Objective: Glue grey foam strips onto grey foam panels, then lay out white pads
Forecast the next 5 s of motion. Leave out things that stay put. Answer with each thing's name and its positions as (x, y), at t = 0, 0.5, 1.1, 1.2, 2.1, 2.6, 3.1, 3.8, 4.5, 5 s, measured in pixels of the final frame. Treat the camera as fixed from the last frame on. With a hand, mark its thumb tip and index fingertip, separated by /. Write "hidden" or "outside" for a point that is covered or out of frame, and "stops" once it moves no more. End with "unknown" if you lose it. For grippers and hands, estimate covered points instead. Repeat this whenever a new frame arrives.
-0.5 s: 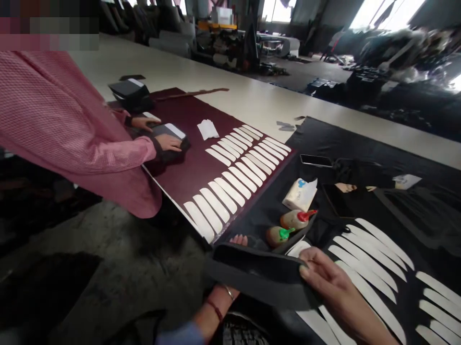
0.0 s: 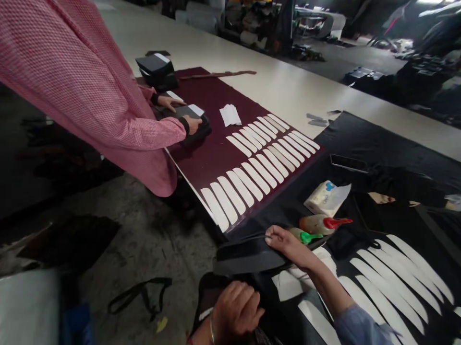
grey foam strip with oval cutout: (249, 256) (248, 252) (242, 245) (242, 244) (249, 248) (250, 254) (246, 253) stops
grey foam panel: (247, 265) (247, 265) hidden hidden hidden hidden (241, 259) stops
left hand: (259, 304)/(259, 290) (248, 274)/(250, 255) (247, 273)/(249, 257) (247, 273)/(249, 258) (249, 273)/(249, 256) (248, 267)/(248, 247) (231, 256)/(222, 242) (234, 253)/(229, 254) (233, 256)/(231, 255) (234, 257)/(229, 259)
right hand: (265, 239)/(270, 239) (265, 231)/(265, 226) (240, 223)/(235, 212) (241, 223)/(235, 211) (253, 217)/(253, 205) (255, 218)/(255, 206) (254, 263)/(251, 247) (249, 265)/(246, 250) (251, 264)/(246, 250) (253, 258)/(251, 243)

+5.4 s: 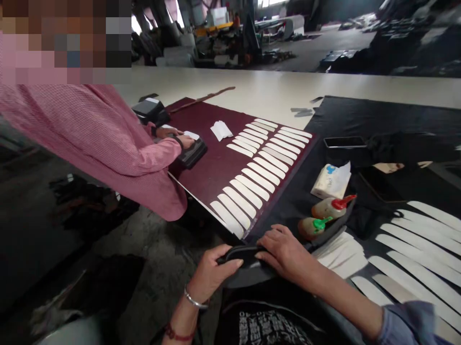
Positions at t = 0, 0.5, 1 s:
grey foam strip with oval cutout: (249, 261) (295, 284) outside
grey foam panel: (251, 273) (290, 295) outside
left hand: (241, 259)/(238, 258) (292, 254)/(280, 243) outside/(404, 317)
right hand: (257, 251)/(257, 248) (309, 278)/(318, 300) outside

